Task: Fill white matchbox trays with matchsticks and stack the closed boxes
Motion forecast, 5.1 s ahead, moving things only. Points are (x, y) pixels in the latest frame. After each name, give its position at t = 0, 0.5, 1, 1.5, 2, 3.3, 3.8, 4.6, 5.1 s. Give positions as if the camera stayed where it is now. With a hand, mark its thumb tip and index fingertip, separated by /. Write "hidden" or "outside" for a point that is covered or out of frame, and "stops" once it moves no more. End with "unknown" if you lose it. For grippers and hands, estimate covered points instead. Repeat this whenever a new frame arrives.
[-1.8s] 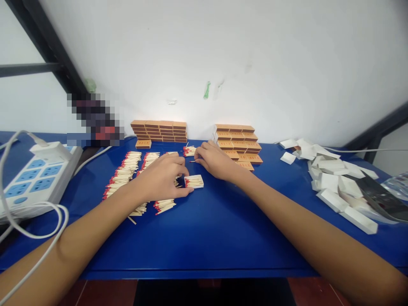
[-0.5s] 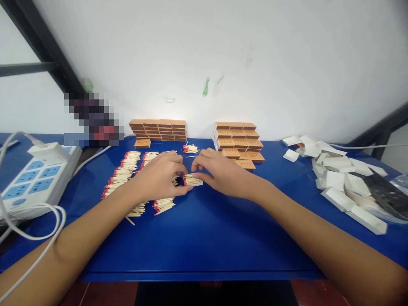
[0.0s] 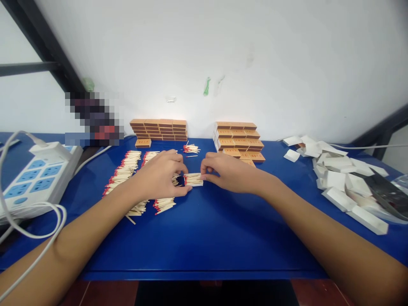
pinch of red-tipped matchsticks: (194, 176) (190, 178) (188, 183) (190, 181) (192, 180) hidden hidden hidden hidden
left hand: (191, 187)/(187, 179) (191, 187)/(187, 181) (189, 187)/(180, 185) (189, 187)/(185, 183) stops
right hand: (203, 176)/(205, 177) (199, 175)/(201, 179) (194, 183)/(183, 189) (197, 178)/(186, 185) (199, 175)/(190, 181) (200, 155)/(202, 159) (203, 171)/(205, 175) stops

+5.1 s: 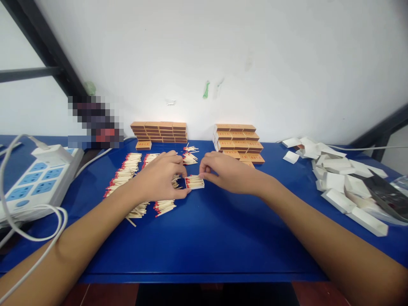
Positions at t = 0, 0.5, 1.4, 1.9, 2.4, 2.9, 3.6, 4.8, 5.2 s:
pinch of red-tipped matchsticks: hidden hidden (189, 160) (191, 161) (196, 168) (192, 178) (193, 180) hidden hidden
right hand: (201, 174)/(204, 178) (195, 164)/(192, 166) (197, 177)/(198, 181) (191, 164)/(191, 165) (204, 164)/(206, 168) (200, 177)/(199, 180) (198, 176)/(199, 180) (196, 176)/(199, 172) (196, 177)/(200, 173)

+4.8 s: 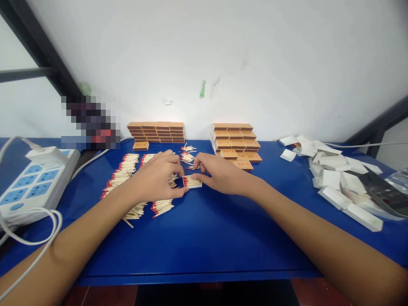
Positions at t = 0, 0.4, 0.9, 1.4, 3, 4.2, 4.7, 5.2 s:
white matchbox tray: (193, 182) (193, 182) (192, 182) (192, 182) (214, 170) (209, 164) (212, 156) hidden
orange matchbox sleeve: (141, 145) (141, 145) (141, 145) (141, 145) (143, 143) (197, 162) (201, 159) (205, 162)
left hand: (187, 188)/(184, 181) (186, 188)/(183, 181) (187, 189)/(183, 181) (187, 189)/(183, 182) (148, 147)/(144, 143) (194, 171)/(188, 156) (200, 171)/(192, 152) (208, 178)/(199, 154)
right hand: (194, 176)/(196, 171) (194, 177)/(198, 173) (202, 174)/(205, 176) (199, 179)/(202, 183) (218, 180)/(219, 170) (210, 176)/(212, 162) (209, 164)/(205, 147) (208, 166)/(194, 150)

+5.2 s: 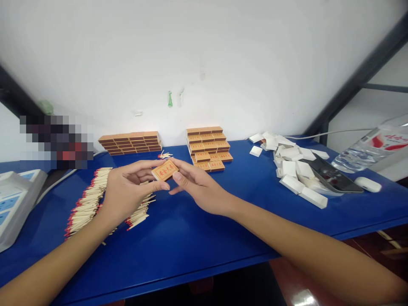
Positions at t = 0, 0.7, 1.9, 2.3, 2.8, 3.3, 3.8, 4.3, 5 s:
orange matchbox sleeve: (165, 171) (237, 165) (230, 164) stops
white matchbox tray: (256, 151) hidden (255, 150) (253, 148) (172, 192) (173, 190) (170, 187) (171, 192) (170, 191)
red-tipped matchstick: hidden hidden hidden hidden hidden hidden hidden (175, 178) (170, 192)
left hand: (174, 185)/(166, 163) (164, 177)/(166, 172) (160, 175)/(162, 168) (159, 174)/(159, 170) (170, 200)/(167, 187) (168, 198)/(168, 190) (166, 195)/(165, 187) (167, 199)/(164, 190) (166, 199)/(163, 191)
right hand: (171, 174)/(162, 160) (238, 170)/(245, 171) (255, 144)/(260, 145) (253, 148)/(255, 149) (175, 191)/(176, 192) (176, 174)/(180, 175) (177, 178)/(181, 179) (178, 176)/(181, 175) (175, 189)/(177, 192)

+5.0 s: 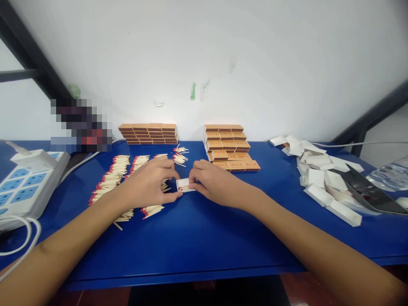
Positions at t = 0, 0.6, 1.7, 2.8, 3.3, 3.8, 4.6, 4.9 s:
small bunch of red-tipped matchsticks: (180, 159) (179, 158) (184, 185) (184, 185) (185, 188) (185, 188) hidden hidden
right hand: (191, 184)/(192, 187) (175, 162)/(180, 157) (188, 185)/(190, 185) (194, 187)/(197, 189) (185, 190)/(187, 192) (186, 190)/(187, 191) (186, 171)/(191, 170) (188, 170)/(194, 172)

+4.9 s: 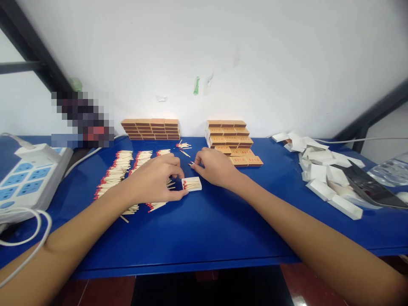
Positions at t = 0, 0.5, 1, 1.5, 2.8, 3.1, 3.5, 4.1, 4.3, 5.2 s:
red-tipped matchstick: (193, 165) (191, 167) (202, 163) hidden hidden hidden hidden hidden hidden hidden
small bunch of red-tipped matchsticks: (184, 146) (184, 146) (184, 146) (184, 146) (184, 146) (184, 146) (184, 146) (184, 150) (189, 160) (191, 180)
right hand: (191, 165)/(197, 167) (194, 168)/(198, 170) (204, 163)/(209, 166) (183, 151)/(187, 153) (196, 174)/(197, 178) (192, 175)/(193, 177) (182, 156)/(187, 159) (187, 152)/(191, 154) (195, 160)/(199, 161) (196, 178)/(198, 180)

